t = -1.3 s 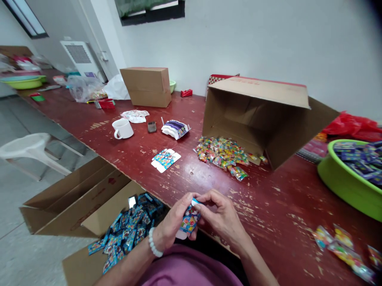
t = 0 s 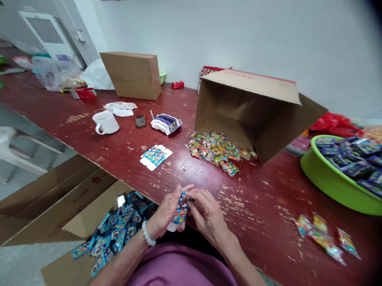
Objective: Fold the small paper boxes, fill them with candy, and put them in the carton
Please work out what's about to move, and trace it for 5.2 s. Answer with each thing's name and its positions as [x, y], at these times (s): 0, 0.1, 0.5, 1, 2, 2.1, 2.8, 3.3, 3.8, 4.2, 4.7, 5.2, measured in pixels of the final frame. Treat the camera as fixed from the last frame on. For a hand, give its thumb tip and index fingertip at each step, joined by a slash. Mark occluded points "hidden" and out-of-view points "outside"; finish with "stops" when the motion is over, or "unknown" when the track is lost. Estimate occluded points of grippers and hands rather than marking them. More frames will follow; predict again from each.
small blue printed paper box: [181, 211] [178, 210] [186, 216] [159, 225] [177, 215] [176, 216] [175, 217] [178, 218] [173, 213] [135, 212] hidden hidden
small blue printed paper box: [159, 158] [159, 158] [159, 158] [159, 158] [159, 158] [159, 158] [159, 158] [159, 158] [159, 158] [159, 158] [158, 159] [173, 184]
colorful candy packet: [231, 169] [231, 169] [232, 169] [231, 178] hidden hidden hidden hidden hidden hidden hidden hidden
left hand: [182, 188]/[192, 188] [181, 187]/[191, 186] [192, 212]/[194, 206] [160, 223]/[159, 215] [178, 190]/[188, 197] [180, 193]/[186, 197] [182, 193]/[190, 190] [180, 191]/[193, 191] [176, 190]/[182, 186] [140, 206]/[143, 198] [158, 163]/[152, 157] [171, 183]/[164, 183]
right hand: [189, 204]/[182, 199] [187, 207]/[180, 194] [230, 168]/[233, 163] [234, 175]/[231, 174] [193, 205]/[187, 204] [190, 207]/[184, 206] [184, 208]/[184, 208] [184, 202]/[186, 206] [174, 228]/[174, 195] [177, 210]/[180, 186] [194, 196]/[192, 191] [196, 190]/[199, 180]

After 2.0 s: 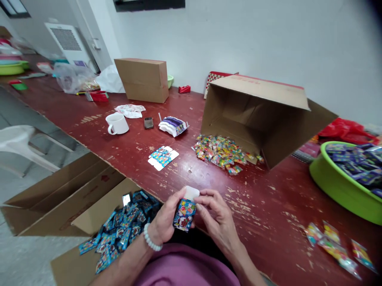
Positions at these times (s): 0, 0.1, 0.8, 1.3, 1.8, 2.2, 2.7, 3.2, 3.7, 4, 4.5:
small blue printed paper box: [185, 213] [184, 214] [183, 215] [186, 216] [181, 212] [145, 208] hidden hidden hidden hidden hidden
small blue printed paper box: [166, 159] [166, 159] [166, 159] [166, 159] [166, 159] [166, 159] [166, 159] [181, 183] [187, 226] [183, 217] [186, 218]
left hand: [186, 189]/[195, 197] [188, 192]/[194, 197] [190, 192]/[197, 190] [189, 190]/[200, 191] [184, 189]/[190, 186] [150, 202]/[152, 196] [166, 163]/[160, 157] [179, 182]/[171, 183] [188, 241]/[202, 234] [182, 228]/[198, 226] [192, 237]/[195, 232]
right hand: [201, 204]/[195, 203] [199, 206]/[192, 205] [193, 207]/[192, 207] [192, 201]/[194, 205] [181, 226]/[182, 193] [184, 209]/[188, 186] [201, 196]/[199, 192] [203, 191]/[206, 181] [195, 201]/[192, 188] [197, 206]/[199, 189] [198, 219]/[196, 220]

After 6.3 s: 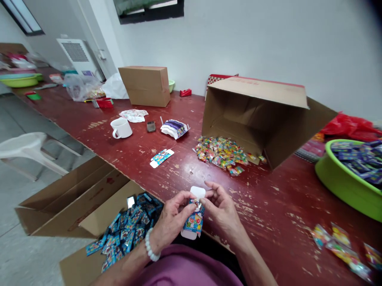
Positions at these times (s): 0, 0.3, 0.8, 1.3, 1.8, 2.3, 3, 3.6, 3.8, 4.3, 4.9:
small blue printed paper box: [193, 217] [194, 219] [191, 218] [193, 217] [193, 210] [183, 208] [190, 208] [193, 215] [194, 214] [189, 213] [190, 215]
colorful candy packet: [236, 171] [236, 171] [236, 171] [236, 171] [236, 171] [239, 172] [209, 193] [206, 203] [207, 203] hidden hidden
left hand: [197, 206]/[199, 202] [197, 205]/[191, 192] [192, 197]/[201, 197] [193, 196]/[205, 196] [195, 195]/[199, 190] [188, 207]/[188, 193] [194, 214]/[194, 197] [198, 227]/[202, 209] [198, 226]/[202, 210] [190, 189]/[199, 197] [191, 190]/[198, 190]
right hand: [202, 198]/[202, 192] [203, 200]/[204, 203] [200, 204]/[198, 207] [200, 200]/[198, 205] [207, 194]/[200, 187] [233, 173]/[239, 169] [212, 194]/[211, 193] [211, 197]/[210, 198] [212, 198]/[210, 200] [210, 199]/[207, 201] [201, 202]/[199, 205]

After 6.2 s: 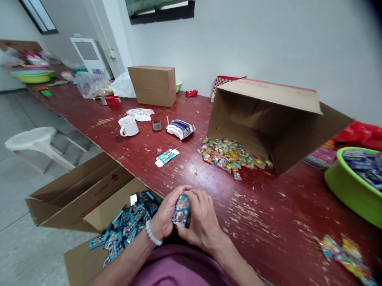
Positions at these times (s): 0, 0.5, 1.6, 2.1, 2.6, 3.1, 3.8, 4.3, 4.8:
small blue printed paper box: [167, 156] [167, 156] [191, 213] [192, 205] [193, 216] [199, 217] [199, 211] [193, 202] [203, 210]
left hand: [185, 189]/[191, 187] [152, 172]/[150, 166] [198, 222]/[207, 228] [206, 217]/[206, 219] [198, 201]/[204, 230] [211, 234]/[211, 226] [203, 235]/[200, 210] [204, 217]/[200, 216] [206, 212]/[202, 196]
right hand: [180, 223]/[181, 194] [206, 194]/[206, 186] [200, 193]/[199, 182] [202, 201]/[208, 182] [203, 209]/[199, 203] [206, 221]/[206, 223] [203, 241]/[192, 221] [207, 210]/[205, 196] [208, 200]/[206, 191]

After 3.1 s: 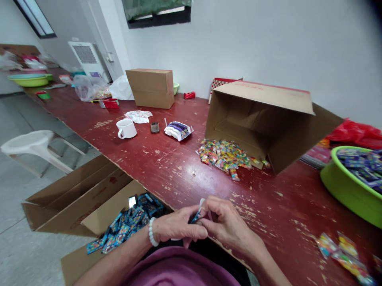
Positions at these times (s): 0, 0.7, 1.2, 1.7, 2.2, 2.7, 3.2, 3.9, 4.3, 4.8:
small blue printed paper box: [196, 218] [196, 212] [191, 203] [201, 211] [199, 218] [196, 222] [193, 223] [193, 221] [193, 224] [189, 192]
left hand: [208, 234]/[208, 227] [201, 236]/[198, 211] [202, 218]/[198, 217] [203, 213]/[200, 197] [201, 206]/[199, 197] [200, 206]/[191, 195] [191, 193]/[203, 198] [194, 196]/[203, 195] [197, 195]/[204, 193] [193, 187]/[186, 178]
right hand: [204, 222]/[203, 224] [201, 242]/[189, 222] [204, 211]/[203, 197] [205, 200]/[204, 192] [206, 200]/[204, 203] [203, 203]/[203, 203] [201, 206]/[200, 210] [200, 201]/[201, 208] [200, 206]/[196, 207] [234, 174]/[237, 174]

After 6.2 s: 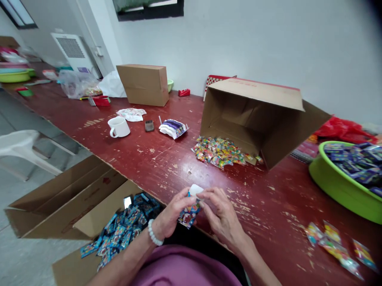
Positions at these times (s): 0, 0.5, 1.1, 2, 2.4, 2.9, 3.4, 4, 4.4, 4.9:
small blue printed paper box: [189, 211] [189, 210] [190, 212] [190, 212] [184, 211] [182, 211] [172, 218] [167, 214] [108, 199] hidden
left hand: [197, 199]/[200, 195] [191, 191]/[193, 192] [197, 193]/[203, 193] [192, 187]/[203, 193] [187, 191]/[195, 191] [181, 186]/[193, 195] [173, 197]/[183, 197] [166, 193]/[177, 196] [115, 193]/[121, 192] [122, 168]/[124, 163]
right hand: [205, 201]/[199, 197] [199, 203]/[195, 199] [197, 201]/[196, 200] [195, 197]/[196, 202] [188, 206]/[187, 200] [184, 220]/[182, 192] [173, 225]/[174, 197] [167, 222]/[167, 194] [178, 198]/[184, 178] [201, 181]/[203, 175]

